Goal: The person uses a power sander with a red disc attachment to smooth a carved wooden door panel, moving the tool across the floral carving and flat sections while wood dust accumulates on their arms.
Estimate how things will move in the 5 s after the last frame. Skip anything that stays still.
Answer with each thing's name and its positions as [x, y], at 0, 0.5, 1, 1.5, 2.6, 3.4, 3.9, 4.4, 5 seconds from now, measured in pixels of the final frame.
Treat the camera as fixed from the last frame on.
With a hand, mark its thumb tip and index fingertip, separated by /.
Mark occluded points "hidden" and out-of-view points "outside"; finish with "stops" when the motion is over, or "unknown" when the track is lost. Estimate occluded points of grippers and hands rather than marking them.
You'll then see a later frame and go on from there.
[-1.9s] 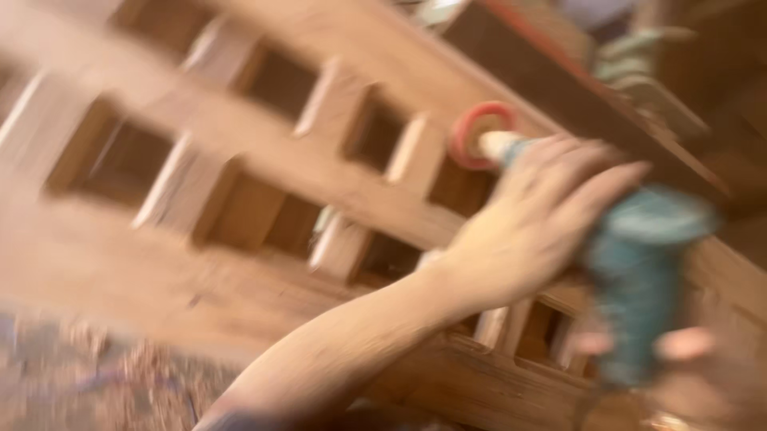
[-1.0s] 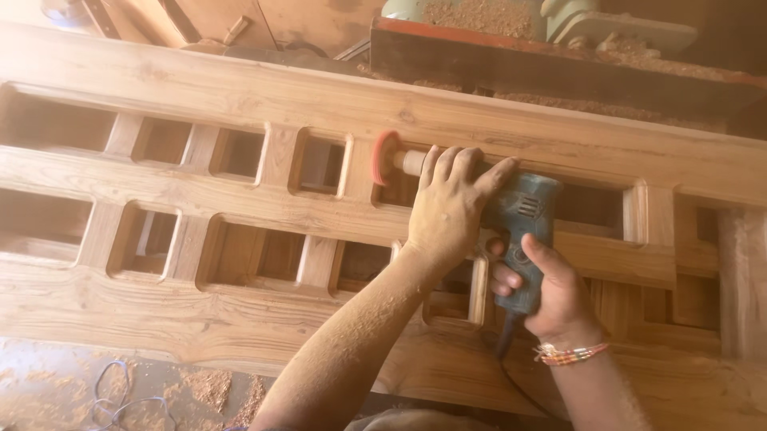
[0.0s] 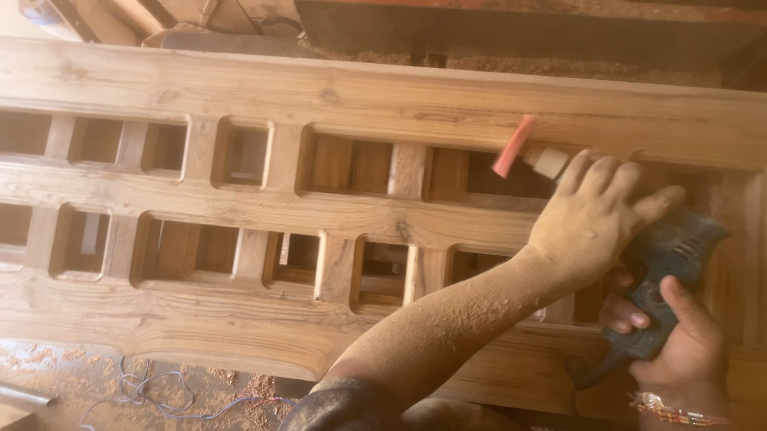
teal power sander with red disc: [635, 225] [508, 209] [624, 237] [699, 251] [713, 261] [737, 314] [729, 337] [652, 319] [471, 361]
left hand: [622, 274]/[684, 187] [479, 198]/[525, 158] [597, 256]/[668, 200] [663, 300]/[749, 218] [670, 305]/outside [699, 376]/outside [684, 387]/outside [633, 350]/[697, 315] [469, 377]/[460, 330]
right hand: [673, 282]/[643, 256] [538, 251]/[512, 242] [658, 295]/[626, 267] [728, 313]/[697, 281] [733, 324]/[705, 303] [764, 391]/[716, 352] [746, 423]/[714, 378] [640, 403]/[637, 341] outside/[495, 374]

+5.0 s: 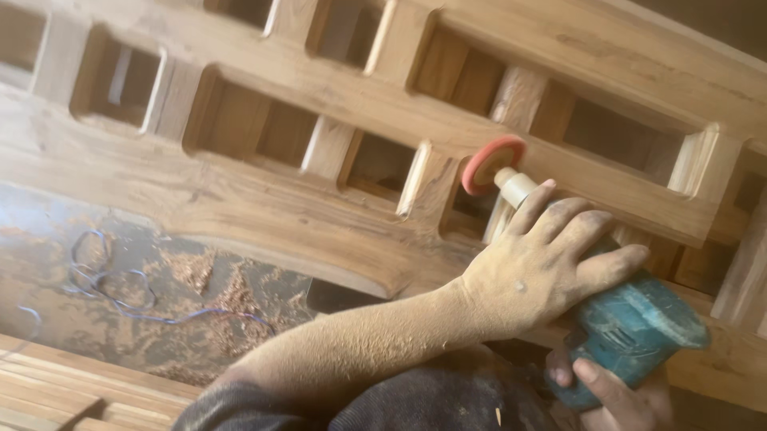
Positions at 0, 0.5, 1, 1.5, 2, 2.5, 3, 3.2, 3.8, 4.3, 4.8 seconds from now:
teal power sander with red disc: [599, 287] [600, 341] [606, 329] [627, 335] [610, 334] [602, 341] [505, 352] [462, 349] [451, 334] [453, 327] [447, 316]
left hand: [591, 301]/[648, 250] [591, 359]/[623, 335] [601, 359]/[635, 340] [625, 378]/[662, 360] [606, 381]/[645, 349] [596, 372]/[637, 360] [493, 375]/[544, 358] [459, 384]/[518, 381] [425, 370]/[486, 378] [414, 363]/[488, 368] [405, 349]/[477, 347]
right hand: [585, 366]/[599, 305] [603, 419]/[615, 368] [621, 402]/[637, 359] [644, 411]/[659, 359] [610, 409]/[613, 369] [604, 416]/[606, 371] [507, 428]/[529, 357] outside/[496, 365] [434, 409]/[463, 374] [432, 387]/[455, 361] [434, 383]/[463, 349]

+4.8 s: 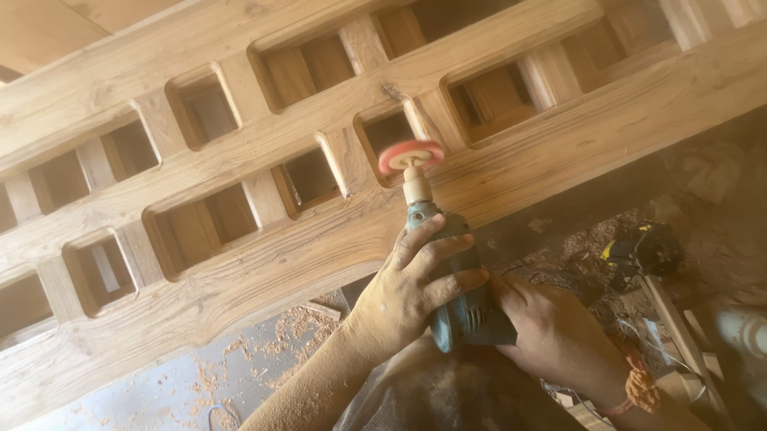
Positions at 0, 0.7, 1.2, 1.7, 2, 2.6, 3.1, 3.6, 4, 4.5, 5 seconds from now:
teal power sander with red disc: [446, 269] [480, 270] [455, 291] [447, 286] [445, 282] [429, 228] [423, 223] [427, 226] [407, 214] [445, 195] [467, 208]
left hand: [444, 320]/[481, 274] [477, 338]/[519, 283] [466, 341]/[491, 299] [463, 340]/[486, 291] [464, 347]/[483, 292] [453, 303]/[461, 236] [449, 286]/[459, 228] [457, 317]/[462, 234] [421, 269]/[437, 220] [450, 254]/[473, 204] [488, 290]/[495, 218]
right hand: [483, 328]/[479, 283] [506, 333]/[510, 293] [499, 347]/[487, 298] [493, 334]/[485, 298] [487, 333]/[483, 292] [464, 288]/[466, 252] [464, 286]/[459, 238] [465, 289]/[466, 240] [448, 271]/[445, 226] [477, 266]/[480, 214] [520, 272]/[516, 221]

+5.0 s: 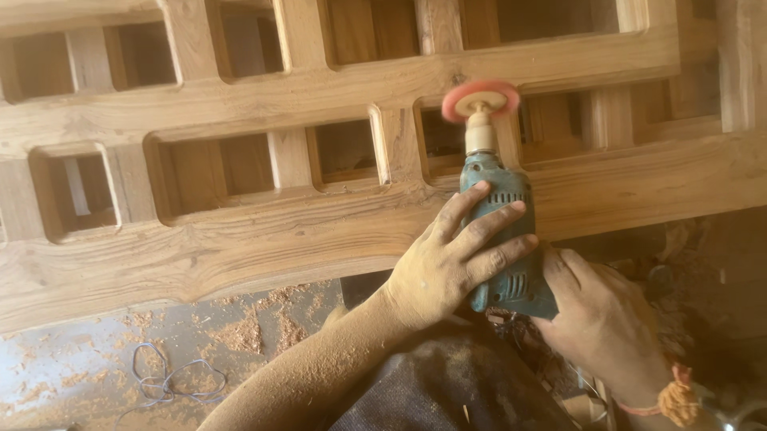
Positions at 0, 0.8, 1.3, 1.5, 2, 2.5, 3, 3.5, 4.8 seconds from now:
teal power sander with red disc: [497, 225] [558, 235] [566, 254] [567, 255] [531, 259] [467, 281] [451, 197] [445, 206] [488, 214]
left hand: [491, 305]/[533, 241] [550, 296]/[574, 242] [555, 315]/[576, 261] [552, 327]/[572, 261] [527, 321]/[545, 270] [470, 331]/[486, 291] [455, 247]/[481, 207] [452, 248]/[470, 209] [493, 267]/[515, 224]
right hand: [525, 296]/[538, 250] [618, 316]/[621, 254] [633, 340]/[635, 267] [634, 338]/[632, 265] [576, 337]/[580, 282] [517, 335]/[508, 293] [499, 264]/[499, 228] [488, 252]/[492, 229] [506, 300]/[499, 244]

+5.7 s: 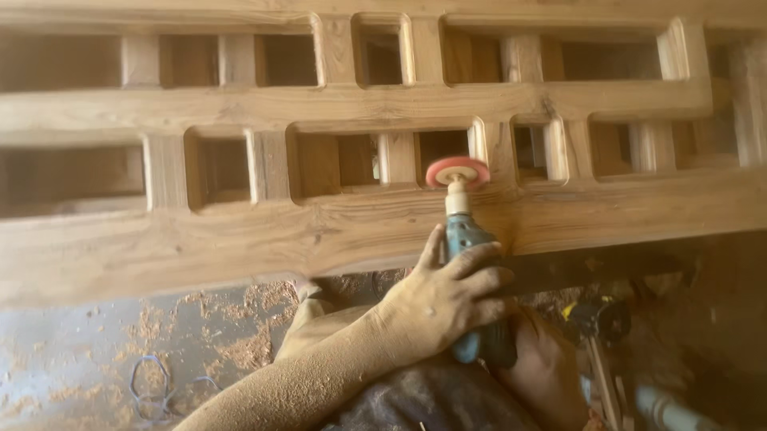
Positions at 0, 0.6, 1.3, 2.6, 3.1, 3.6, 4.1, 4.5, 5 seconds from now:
teal power sander with red disc: [476, 275] [434, 261] [438, 257] [446, 269] [432, 275] [438, 281] [431, 287] [378, 282] [434, 288]
left hand: [476, 326]/[516, 309] [407, 327]/[473, 295] [408, 317]/[474, 293] [421, 311]/[477, 291] [412, 332]/[469, 294] [430, 332]/[467, 310] [418, 342]/[457, 315] [372, 341]/[412, 292] [433, 344]/[461, 317]
right hand: [488, 346]/[503, 316] [425, 324]/[444, 299] [426, 322]/[449, 284] [430, 332]/[455, 294] [429, 353]/[457, 294] [426, 349]/[452, 308] [436, 353]/[448, 314] [397, 357]/[405, 301] [435, 359]/[458, 320]

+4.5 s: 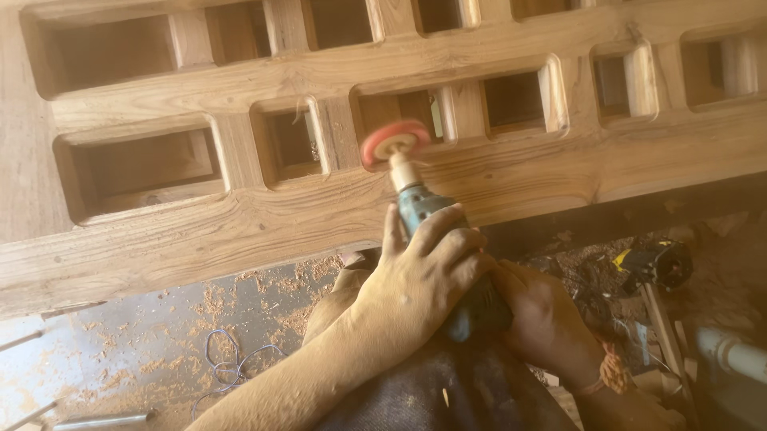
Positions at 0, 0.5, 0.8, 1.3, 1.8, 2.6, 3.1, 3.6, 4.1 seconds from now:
teal power sander with red disc: [446, 249] [506, 250] [472, 256] [465, 242] [462, 215] [464, 247] [440, 204] [501, 206] [513, 198]
left hand: [448, 310]/[487, 257] [515, 310]/[545, 279] [481, 313]/[515, 273] [472, 293]/[500, 258] [469, 292]/[501, 240] [472, 306]/[502, 272] [447, 300]/[492, 233] [478, 277]/[538, 235] [460, 250]/[499, 182]
right hand: [473, 324]/[477, 267] [512, 322]/[534, 281] [491, 333]/[503, 279] [486, 299]/[494, 271] [473, 289]/[493, 245] [487, 302]/[490, 272] [454, 273]/[473, 236] [493, 270]/[523, 236] [510, 277]/[509, 237]

